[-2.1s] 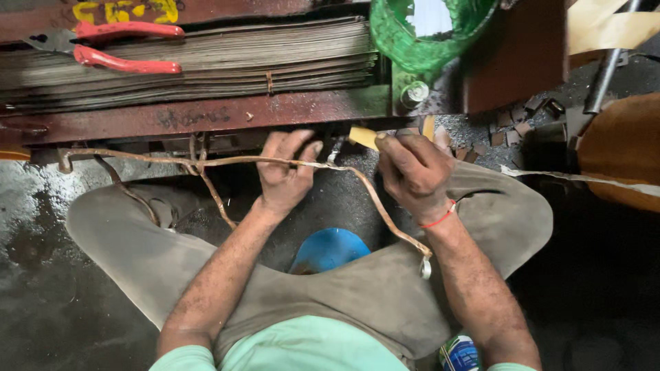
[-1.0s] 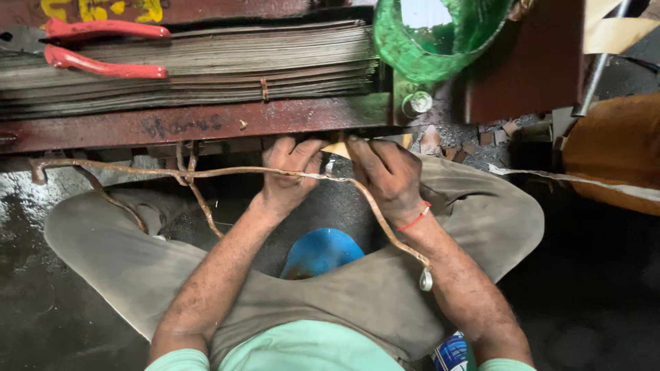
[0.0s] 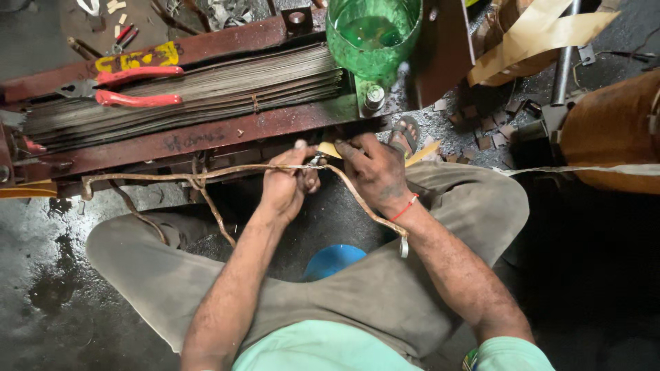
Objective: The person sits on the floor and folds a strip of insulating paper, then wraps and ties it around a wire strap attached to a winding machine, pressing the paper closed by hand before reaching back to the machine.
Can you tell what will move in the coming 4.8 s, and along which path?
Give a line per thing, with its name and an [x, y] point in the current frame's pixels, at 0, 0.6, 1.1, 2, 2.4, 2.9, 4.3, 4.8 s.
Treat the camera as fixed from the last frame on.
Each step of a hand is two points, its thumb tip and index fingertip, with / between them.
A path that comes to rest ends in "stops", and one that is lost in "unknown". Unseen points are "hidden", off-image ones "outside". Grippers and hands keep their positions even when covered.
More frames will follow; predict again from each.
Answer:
tan insulating paper strip: [331, 150] [329, 150] [324, 151] [214, 175] [235, 191] [233, 185] [361, 199] [323, 206]
left hand: [301, 146]/[316, 155] [313, 143]/[320, 160] [313, 145]/[311, 171] [176, 146]/[157, 145] [291, 143]/[290, 123] [289, 127]/[286, 96] [303, 171]/[324, 171] [318, 153]/[319, 162]
right hand: [346, 158]/[336, 145] [346, 164]/[335, 149] [323, 175]/[319, 155] [329, 164]/[311, 151] [327, 162]/[305, 148] [332, 159]/[306, 148] [350, 219]/[353, 214] [345, 241]/[338, 231]

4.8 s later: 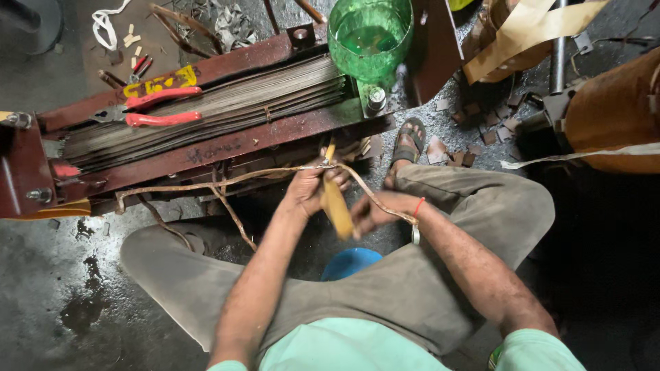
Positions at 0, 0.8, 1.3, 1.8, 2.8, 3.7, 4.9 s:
tan insulating paper strip: [336, 206] [301, 189] [299, 189] [349, 150] [385, 202] [338, 220] [268, 180]
left hand: [328, 156]/[330, 164] [306, 146]/[311, 154] [278, 133]/[313, 144] [315, 186]/[302, 172] [341, 158]/[353, 146] [352, 158]/[342, 144] [335, 148]/[328, 136]
right hand: [359, 238]/[352, 230] [339, 154]/[330, 139] [331, 164]/[318, 148] [378, 174]/[371, 165] [377, 249]/[374, 241] [334, 187]/[339, 179] [253, 323]/[227, 293]

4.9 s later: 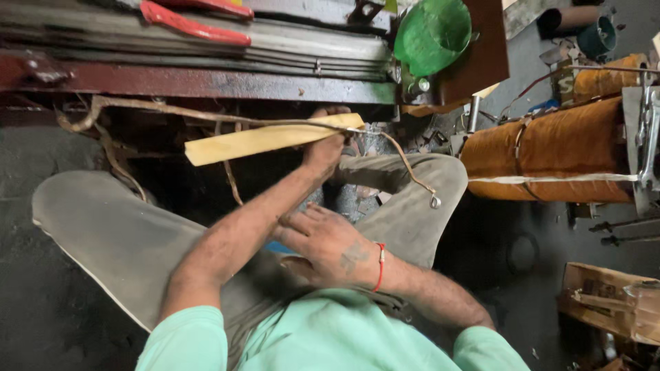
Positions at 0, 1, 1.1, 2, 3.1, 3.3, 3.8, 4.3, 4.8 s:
tan insulating paper strip: [273, 137] [390, 115] [400, 129] [362, 155] [298, 177] [274, 146] [323, 118] [354, 111] [394, 142]
left hand: [356, 123]/[351, 110] [360, 141]/[369, 112] [366, 138]/[374, 113] [354, 154]/[385, 121] [364, 139]/[371, 125] [366, 133]/[372, 128] [359, 129]/[366, 126] [354, 127]/[370, 129] [366, 141]/[376, 134]
right hand: [290, 267]/[274, 232] [379, 165]/[402, 105] [390, 174]/[418, 116] [353, 173]/[382, 144] [270, 240]/[267, 219] [264, 264]/[259, 236] [406, 158]/[428, 125] [377, 165]/[367, 115] [384, 181]/[399, 153]

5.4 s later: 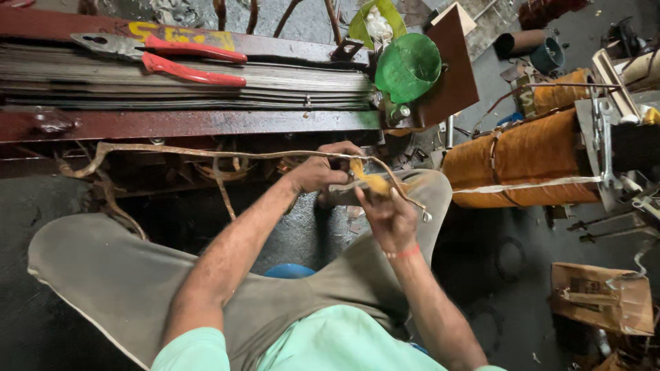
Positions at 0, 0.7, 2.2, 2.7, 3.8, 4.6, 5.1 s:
tan insulating paper strip: [371, 181] [321, 199] [318, 116] [371, 115] [352, 195] [337, 142] [347, 107]
left hand: [347, 179]/[362, 160] [349, 168]/[348, 152] [343, 151]/[352, 145] [354, 176]/[356, 158] [350, 175]/[339, 166] [342, 155]/[345, 146] [343, 151]/[339, 157]
right hand: [392, 193]/[389, 183] [318, 250]/[313, 227] [369, 151]/[361, 140] [380, 154]/[371, 137] [356, 209]/[371, 188] [336, 249]/[371, 209] [357, 177]/[398, 155]

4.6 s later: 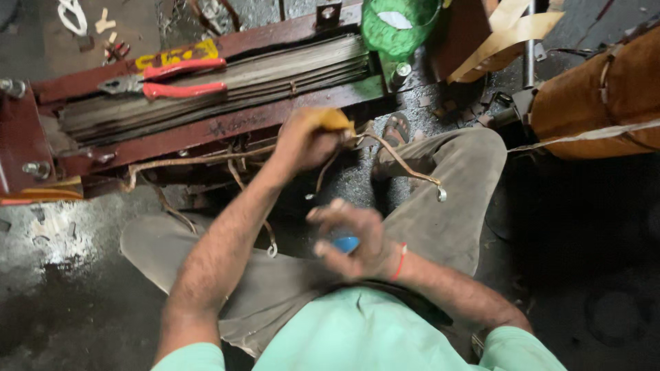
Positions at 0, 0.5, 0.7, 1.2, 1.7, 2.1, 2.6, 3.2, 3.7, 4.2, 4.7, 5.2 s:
tan insulating paper strip: [332, 121] [336, 79] [336, 79] [326, 83] [352, 98] [343, 124] [324, 185] [308, 171] [339, 87] [328, 103] [337, 140] [316, 177]
left hand: [339, 134]/[342, 123] [339, 129]/[340, 136] [335, 127]/[334, 133] [335, 148]/[349, 122] [335, 150]/[360, 100] [336, 145]/[359, 117] [321, 153]/[360, 117] [337, 153]/[334, 136] [334, 127]/[334, 124] [316, 123]/[311, 93] [327, 152]/[345, 116] [327, 153]/[328, 128]
right hand: [323, 240]/[338, 200] [354, 157]/[379, 129] [353, 155]/[374, 126] [354, 151]/[370, 111] [353, 161]/[375, 122] [338, 173]/[368, 140] [329, 184]/[361, 147] [318, 184]/[344, 146] [346, 173]/[349, 147] [347, 156]/[344, 115] [343, 174]/[365, 141] [323, 167]/[348, 143]

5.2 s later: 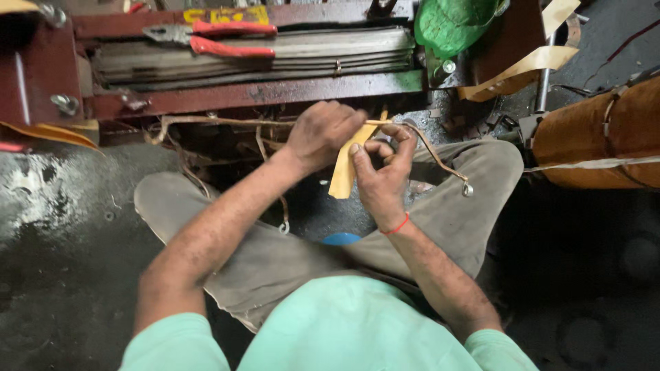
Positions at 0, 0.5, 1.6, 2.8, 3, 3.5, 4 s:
tan insulating paper strip: [348, 158] [370, 86] [349, 157] [364, 127] stops
left hand: [362, 136]/[368, 111] [360, 114]/[358, 118] [362, 132]/[364, 124] [364, 127]/[366, 129] [364, 127]/[365, 129] [363, 128]/[364, 132] [363, 128]/[363, 134]
right hand: [357, 148]/[385, 129] [359, 169]/[374, 149] [363, 145]/[397, 115] [486, 73]/outside [441, 55]/[463, 15] [432, 55]/[462, 28] [433, 53]/[461, 21]

